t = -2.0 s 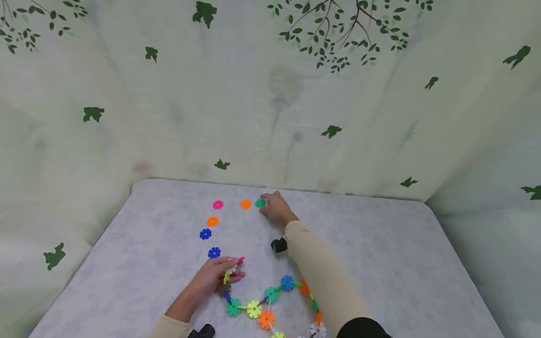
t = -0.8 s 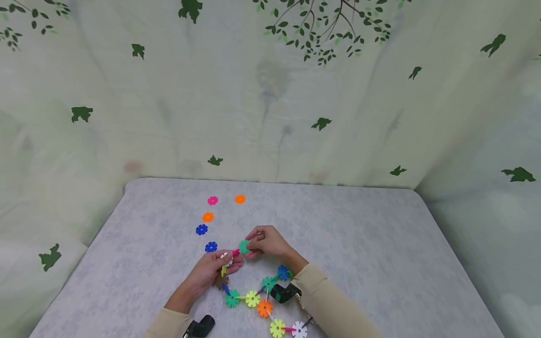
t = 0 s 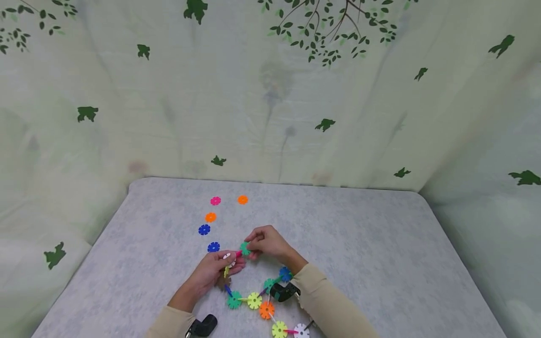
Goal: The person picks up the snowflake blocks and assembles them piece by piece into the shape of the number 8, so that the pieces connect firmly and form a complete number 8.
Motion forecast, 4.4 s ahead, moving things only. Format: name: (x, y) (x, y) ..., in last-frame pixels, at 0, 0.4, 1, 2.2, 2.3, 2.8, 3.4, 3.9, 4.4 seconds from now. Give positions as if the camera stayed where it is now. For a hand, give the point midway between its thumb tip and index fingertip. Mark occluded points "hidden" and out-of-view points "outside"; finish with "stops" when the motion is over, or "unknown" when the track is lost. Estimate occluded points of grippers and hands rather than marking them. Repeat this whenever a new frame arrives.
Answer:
orange snowflake block: (243, 200) (243, 200) (243, 200) (242, 200) (242, 200) (251, 222) (251, 254) (249, 255) (247, 255)
right hand: (238, 245) (237, 247) (236, 246) (238, 201) (237, 201) (243, 224) (244, 254) (241, 256) (239, 254)

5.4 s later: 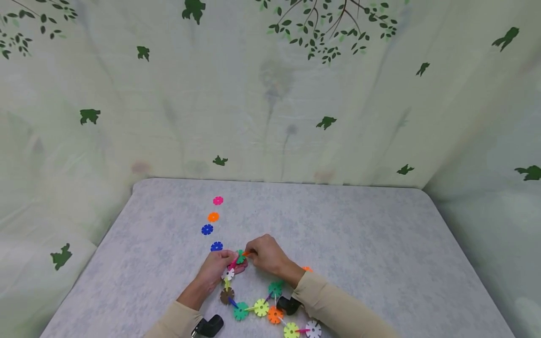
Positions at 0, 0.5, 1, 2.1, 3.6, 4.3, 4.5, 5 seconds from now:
green snowflake block: (241, 256) (236, 258) (235, 260) (233, 261) (235, 260) (233, 265) stops
orange snowflake block: (249, 254) (244, 255) (245, 259) (244, 261) (245, 258) (242, 261) stops
blue snowflake block: (216, 247) (216, 247) (216, 247) (225, 240) (253, 255) (250, 257) stops
right hand: (240, 253) (238, 255) (240, 255) (220, 238) (246, 253) (247, 233) (239, 214) (209, 204)

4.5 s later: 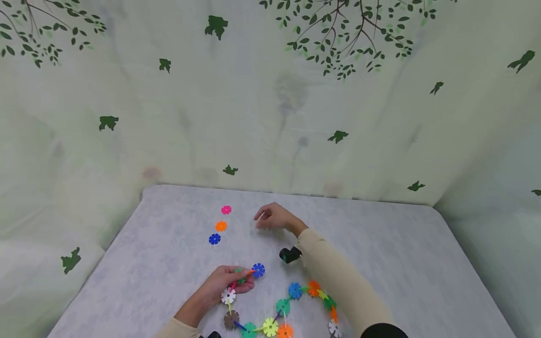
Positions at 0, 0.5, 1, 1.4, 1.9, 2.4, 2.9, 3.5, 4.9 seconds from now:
multicolored snowflake block assembly: (279, 319) (279, 307) (280, 318) (282, 315) (282, 315) (283, 318) (300, 294) (304, 288) (302, 288)
green snowflake block: (240, 276) (239, 278) (241, 278) (243, 276) (243, 275) (242, 277) (249, 278) (249, 294) (249, 298)
orange snowflake block: (251, 272) (249, 275) (250, 271) (252, 269) (252, 269) (249, 270) (249, 268) (252, 282) (251, 286)
blue snowflake block: (258, 270) (257, 272) (259, 268) (260, 267) (259, 266) (257, 266) (254, 259) (256, 272) (254, 275)
pink snowflake block: (227, 209) (225, 210) (254, 228) (276, 261) (271, 268) (271, 265) (275, 257) (269, 261) (262, 269)
left hand: (245, 271) (244, 274) (244, 270) (245, 267) (245, 265) (248, 263) (243, 258) (245, 272) (244, 274)
right hand: (248, 224) (218, 213) (246, 226) (269, 257) (266, 271) (266, 266) (270, 256) (263, 260) (254, 268)

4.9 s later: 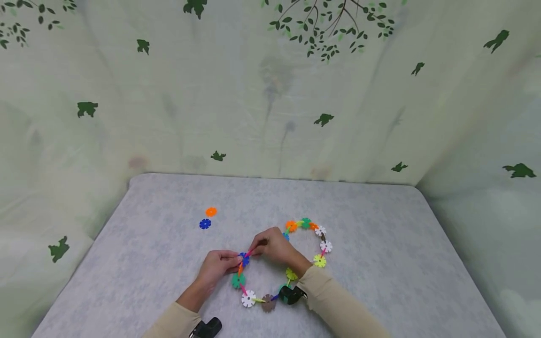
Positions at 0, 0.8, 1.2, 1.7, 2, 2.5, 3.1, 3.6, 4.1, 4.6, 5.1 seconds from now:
multicolored snowflake block assembly: (291, 269) (289, 263) (291, 260) (289, 258) (290, 256) (290, 254) (293, 250) (292, 250) (292, 248) (287, 251) (288, 258)
green snowflake block: (239, 281) (239, 291) (243, 294) (249, 296) (250, 296) (253, 292) (253, 291) (253, 291) (253, 292) (251, 296) (251, 297)
orange snowflake block: (241, 269) (240, 280) (242, 283) (246, 286) (246, 285) (248, 281) (249, 280) (249, 281) (249, 281) (247, 286) (247, 288)
blue snowflake block: (243, 259) (240, 271) (240, 274) (241, 277) (241, 277) (245, 272) (245, 271) (246, 271) (246, 273) (243, 276) (243, 279)
pink snowflake block: (250, 253) (248, 259) (246, 260) (244, 264) (244, 263) (248, 259) (249, 259) (249, 260) (249, 262) (247, 265) (245, 268)
orange snowflake block: (211, 212) (211, 212) (211, 212) (210, 213) (222, 219) (257, 240) (253, 250) (251, 251) (250, 253) (248, 256) (248, 258)
left hand: (233, 258) (239, 262) (239, 262) (238, 265) (239, 263) (240, 260) (241, 260) (242, 261) (241, 262) (241, 267) (240, 268)
right hand: (243, 253) (241, 248) (225, 214) (202, 215) (213, 217) (247, 235) (245, 245) (244, 247) (243, 248) (217, 218) (200, 227)

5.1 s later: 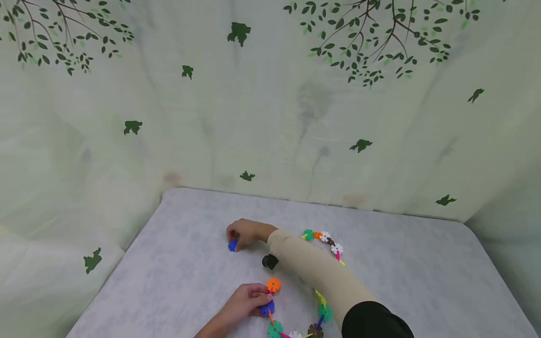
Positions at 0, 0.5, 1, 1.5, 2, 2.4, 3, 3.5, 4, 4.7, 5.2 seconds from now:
multicolored snowflake block assembly: (317, 290) (314, 280) (319, 282) (319, 278) stops
green snowflake block: (275, 330) (276, 326) (278, 326) (293, 328) (295, 328) (296, 329) (294, 330) (294, 325) (293, 319) stops
orange snowflake block: (271, 318) (271, 313) (274, 314) (287, 315) (288, 317) (288, 318) (287, 318) (289, 313) (289, 307) stops
blue snowflake block: (267, 307) (268, 301) (271, 303) (281, 306) (282, 307) (282, 308) (281, 309) (284, 302) (285, 297) stops
pink snowflake block: (270, 295) (271, 291) (273, 292) (281, 294) (284, 296) (283, 297) (284, 297) (287, 291) (288, 287) stops
orange snowflake block: (273, 284) (276, 281) (277, 281) (281, 283) (285, 284) (286, 286) (287, 287) (292, 282) (293, 279) (294, 277) (297, 277)
blue snowflake block: (232, 245) (277, 245) (302, 264) (303, 273) (295, 276) (294, 279) (294, 279) (298, 275) (299, 272) stops
left hand: (264, 294) (267, 282) (267, 281) (270, 286) (274, 284) (276, 284) (277, 281) (282, 278) (283, 275) stops
right hand: (226, 245) (270, 243) (295, 262) (297, 274) (288, 276) (288, 278) (294, 272) (310, 266) (302, 269) stops

